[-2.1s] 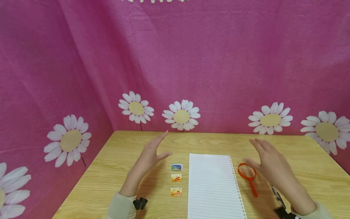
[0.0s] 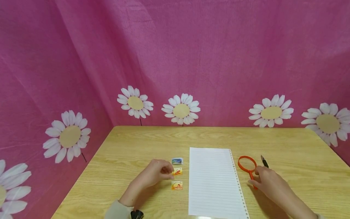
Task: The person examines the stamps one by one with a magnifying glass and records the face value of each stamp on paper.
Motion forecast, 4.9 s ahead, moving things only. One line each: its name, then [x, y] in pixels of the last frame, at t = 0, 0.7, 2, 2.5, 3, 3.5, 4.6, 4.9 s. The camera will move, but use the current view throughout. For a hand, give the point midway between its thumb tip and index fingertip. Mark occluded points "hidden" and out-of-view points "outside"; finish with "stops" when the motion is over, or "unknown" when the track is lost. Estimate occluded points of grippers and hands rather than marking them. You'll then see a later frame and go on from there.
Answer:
left hand: [176, 173] [176, 180] stops
right hand: [251, 177] [250, 177] [255, 178] [256, 178] [259, 176] [261, 176] [258, 174] [258, 173]

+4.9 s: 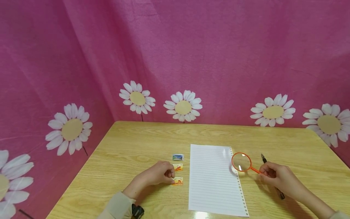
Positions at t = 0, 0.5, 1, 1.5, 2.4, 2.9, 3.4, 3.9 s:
orange magnifying glass: [245, 164] [238, 167] [233, 168] [230, 169] [223, 169] [219, 172] [214, 173] [211, 174]
right hand: [258, 172] [252, 173] [247, 174] [244, 173] [237, 174] [233, 175] [229, 176] [225, 177]

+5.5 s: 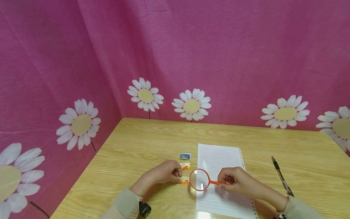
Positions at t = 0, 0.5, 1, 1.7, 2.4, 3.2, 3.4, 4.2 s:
orange magnifying glass: [204, 181] [201, 181] [198, 182] [197, 181] [196, 182] [197, 181] [198, 181] [203, 181]
right hand: [220, 183] [216, 182] [214, 182] [213, 182] [213, 182] [213, 182] [214, 182] [218, 182]

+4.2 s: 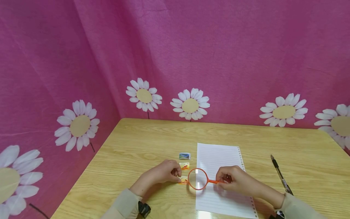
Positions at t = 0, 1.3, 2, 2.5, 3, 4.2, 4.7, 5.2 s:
orange magnifying glass: [202, 180] [213, 179] [222, 178] [227, 178] [231, 177] [247, 176] [254, 176] [257, 175]
right hand: [217, 181] [229, 181] [238, 181] [242, 181] [246, 182] [261, 181] [269, 182] [272, 182]

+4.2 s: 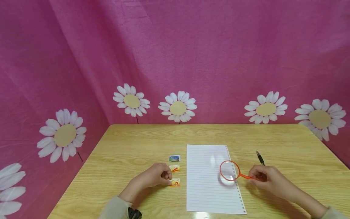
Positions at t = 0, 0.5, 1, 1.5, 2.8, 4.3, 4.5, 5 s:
orange magnifying glass: [234, 173] [240, 172] [243, 171] [244, 166] [248, 160] [247, 167] stops
right hand: [247, 177] [255, 177] [258, 177] [259, 174] [258, 169] [252, 179] [251, 180] [250, 177]

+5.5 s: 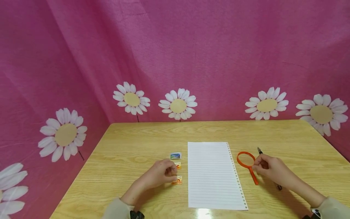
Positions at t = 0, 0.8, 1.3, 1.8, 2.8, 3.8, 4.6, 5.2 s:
black pen: [265, 161] [265, 161] [265, 161] [272, 166] [270, 166] [266, 163] [268, 141] [264, 146]
left hand: [179, 173] [186, 182] [190, 190] [191, 195] unknown
right hand: [252, 164] [255, 156] [256, 152] [258, 152] [260, 150] [262, 150] [259, 145] [252, 149]

